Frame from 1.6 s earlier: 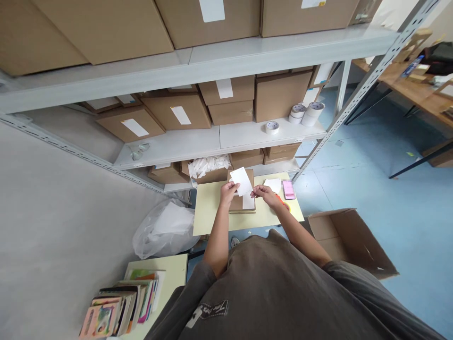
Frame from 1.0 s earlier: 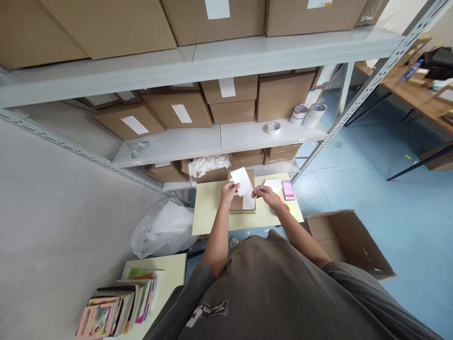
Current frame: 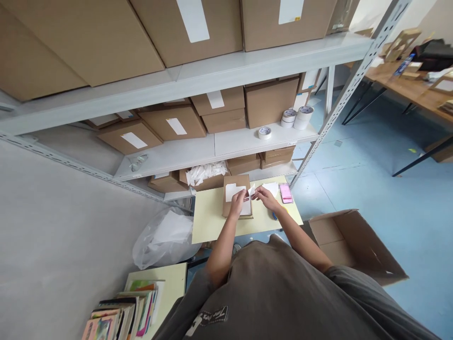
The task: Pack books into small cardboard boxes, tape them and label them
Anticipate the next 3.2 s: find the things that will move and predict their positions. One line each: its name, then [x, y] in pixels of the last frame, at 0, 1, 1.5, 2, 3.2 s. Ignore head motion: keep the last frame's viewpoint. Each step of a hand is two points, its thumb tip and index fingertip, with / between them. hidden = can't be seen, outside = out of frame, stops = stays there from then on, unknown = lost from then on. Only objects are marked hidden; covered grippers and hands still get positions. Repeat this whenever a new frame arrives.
white adhesive label: [236, 192] [231, 184] [196, 195] [171, 202] [234, 202]
white label backing paper: [252, 191] [269, 190] [209, 184] [195, 175] hidden
left hand: [247, 189]/[250, 193] [229, 184]/[229, 190] [190, 198]/[194, 200] [170, 209]/[175, 210] [229, 207]/[230, 210]
right hand: [254, 193]/[255, 195] [272, 189]/[276, 190] [208, 182]/[213, 181] [189, 176]/[191, 176] [233, 207]/[237, 203]

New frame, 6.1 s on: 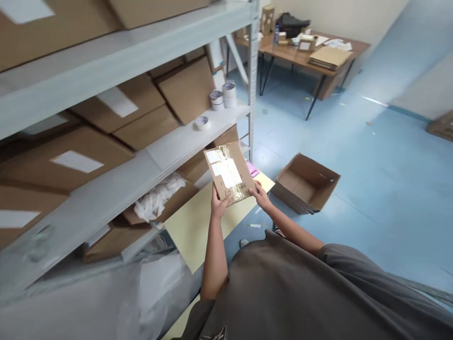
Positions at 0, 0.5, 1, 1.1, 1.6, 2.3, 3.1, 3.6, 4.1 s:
white adhesive label: [230, 173] [331, 147] [355, 166] [355, 166] hidden hidden hidden hidden hidden
small taped cardboard box: [229, 173] [302, 163] [307, 189] stops
orange and blue tape dispenser: [252, 184] [252, 184] [252, 184] [252, 184] [252, 184] [252, 184] [252, 183] [253, 180] [234, 179]
left hand: [232, 194]/[216, 181] [316, 166]/[308, 153] unknown
right hand: [250, 189]/[249, 178] [333, 171]/[333, 167] [357, 182]/[361, 181] [359, 179]/[363, 178] [331, 166]/[335, 160] [239, 175]/[238, 163] [251, 187]/[251, 187] [255, 187]/[253, 183] [238, 185]/[238, 180]

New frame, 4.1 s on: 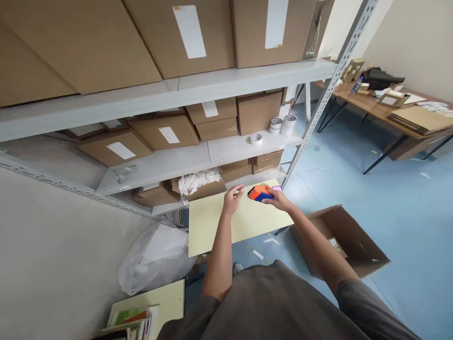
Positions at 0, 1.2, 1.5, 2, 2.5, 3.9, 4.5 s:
orange and blue tape dispenser: [260, 194] [230, 201] [228, 200] [239, 190] [239, 151] [243, 147] [243, 147]
left hand: [243, 189]/[245, 186] [218, 199]/[220, 201] [213, 195]/[215, 199] [212, 188]/[216, 183] [215, 178]/[205, 168] [197, 276]/[191, 267] outside
right hand: [261, 201]/[263, 196] [232, 210]/[236, 205] [230, 207]/[235, 202] [239, 197]/[242, 192] [242, 156]/[241, 150] [205, 233]/[200, 235] outside/[126, 335]

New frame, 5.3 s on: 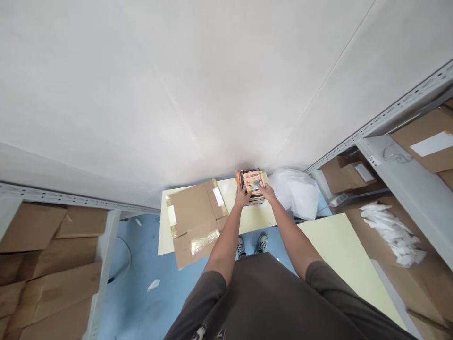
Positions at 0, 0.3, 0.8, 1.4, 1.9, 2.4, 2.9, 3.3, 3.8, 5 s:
black 365 book: hidden [247, 181] [243, 185] [228, 187] [255, 182] [381, 242] outside outside outside outside
peach illustrated book: [253, 181] [256, 182] [255, 182] [255, 186] [265, 179] stops
right hand: [258, 186]/[258, 186] [261, 184]/[262, 186] [260, 185]/[261, 187] [251, 185]/[250, 177] [267, 191]/[266, 178] [362, 244]/[363, 227] outside outside outside outside

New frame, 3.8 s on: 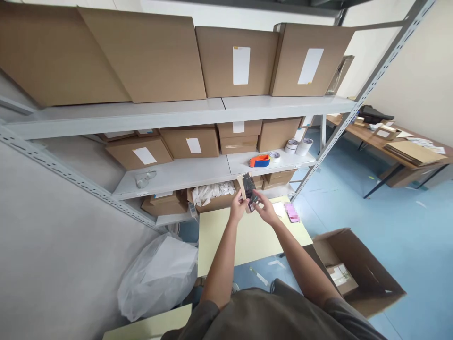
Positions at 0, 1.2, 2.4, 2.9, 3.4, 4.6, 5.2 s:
black 365 book: [248, 192] [257, 187] hidden [228, 224] [208, 223] stops
right hand: [254, 204]/[254, 191] [270, 194]/[269, 183] [253, 225]/[254, 222] [233, 228]/[233, 228] [216, 229]/[215, 222] [292, 192]/[289, 183] [263, 164]/[258, 159]

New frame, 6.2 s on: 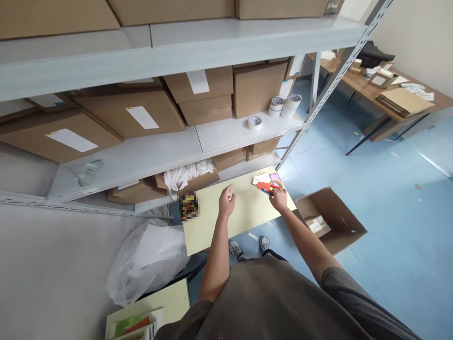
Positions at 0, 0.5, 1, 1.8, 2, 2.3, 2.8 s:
orange and blue tape dispenser: [270, 188] [278, 200] [282, 202] stops
white foam wrapping sheet: [157, 246] [157, 246] [157, 246] [157, 246] [161, 251] [149, 261] [138, 276]
left hand: [233, 193]/[233, 184] [244, 210]/[243, 202] [224, 230]/[219, 221] [155, 263]/[151, 264] unknown
right hand: [271, 195]/[269, 192] [279, 207]/[277, 202] [246, 202]/[243, 192] [174, 239]/[171, 229] [174, 243]/[174, 236] [154, 267]/[157, 265] [135, 263]/[154, 249]

